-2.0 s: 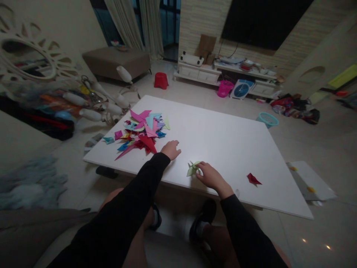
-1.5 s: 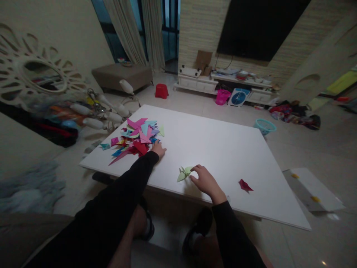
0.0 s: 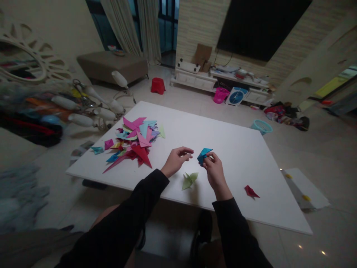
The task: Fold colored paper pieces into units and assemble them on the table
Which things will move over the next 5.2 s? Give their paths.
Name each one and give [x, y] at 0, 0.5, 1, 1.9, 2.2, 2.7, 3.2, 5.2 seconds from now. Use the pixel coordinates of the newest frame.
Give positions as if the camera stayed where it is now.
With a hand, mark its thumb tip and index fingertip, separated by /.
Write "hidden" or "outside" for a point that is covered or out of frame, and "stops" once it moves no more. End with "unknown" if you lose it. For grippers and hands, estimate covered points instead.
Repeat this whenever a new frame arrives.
shiny blue origami piece: [204, 156] [203, 160] [205, 159] [203, 159] [204, 160] [257, 172] [262, 195] [260, 197]
left hand: [192, 155]/[193, 153] [203, 163]/[197, 160] [205, 163]/[198, 160] [203, 161]/[197, 161] [203, 161]/[197, 162] [199, 158]/[199, 159] [195, 155]/[192, 166] unknown
right hand: [202, 158]/[206, 157] [203, 162]/[202, 161] [204, 159]/[203, 161] [204, 159]/[202, 161] [205, 159]/[204, 162] [256, 172]/[256, 174] [265, 195]/[265, 195] unknown

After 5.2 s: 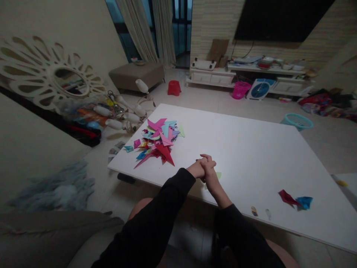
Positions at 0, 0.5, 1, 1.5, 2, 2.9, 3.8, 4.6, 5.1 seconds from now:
pink paper airplane: [166, 140] [166, 140] [166, 139] [197, 134] [214, 155] [210, 154] [209, 154] [208, 156] [208, 159]

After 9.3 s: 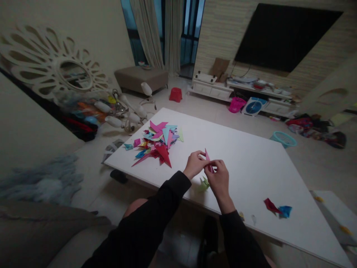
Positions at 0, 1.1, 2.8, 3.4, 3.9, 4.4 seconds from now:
pink paper airplane: [208, 160] [207, 140] [209, 146] stops
red paper airplane: [163, 154] [163, 154] [203, 125] [209, 159] stops
left hand: [209, 163]/[208, 158] [206, 160]/[206, 156] [198, 152]/[201, 150] [203, 164]/[211, 161] [209, 158]/[209, 158] [210, 156]/[205, 155]
right hand: [207, 167]/[208, 167] [204, 139]/[203, 138] [200, 138]/[202, 141] [209, 166]/[209, 170] [218, 162]/[215, 167] [218, 163]/[217, 161]

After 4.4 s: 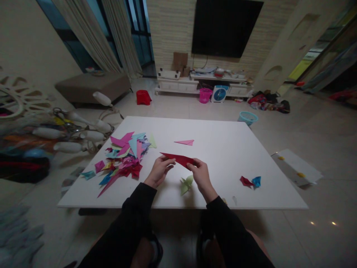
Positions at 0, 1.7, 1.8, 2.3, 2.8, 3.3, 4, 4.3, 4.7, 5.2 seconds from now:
red paper airplane: [181, 159] [186, 143] stops
dark pink paper airplane: [111, 182] [111, 182] [111, 182] [111, 182] [111, 179] [113, 177] [204, 153] [203, 149] [199, 148] [199, 150]
left hand: [176, 160]/[173, 158] [184, 142]/[179, 138] [187, 149]/[186, 145] [186, 149]/[185, 142] [110, 176]/[104, 177] [105, 190]/[102, 193] [192, 166]/[193, 164] [190, 157]/[188, 158] [186, 159]/[182, 160] [183, 159]/[180, 160]
right hand: [187, 163]/[186, 160] [190, 176]/[189, 177] [189, 177]/[188, 178] [186, 178]/[185, 178] [186, 178]/[185, 178] [190, 181]/[188, 181] [213, 155]/[206, 157] [200, 152]/[203, 154] [196, 155]/[197, 156] [196, 157]/[197, 157]

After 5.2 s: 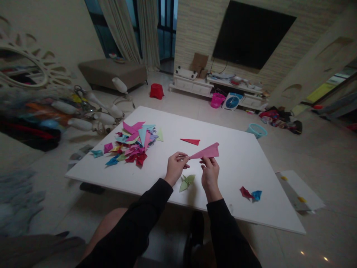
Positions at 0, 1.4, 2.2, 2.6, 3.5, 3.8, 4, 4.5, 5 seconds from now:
left hand: [191, 156]/[187, 157] [195, 159]/[192, 158] [195, 161]/[191, 160] stops

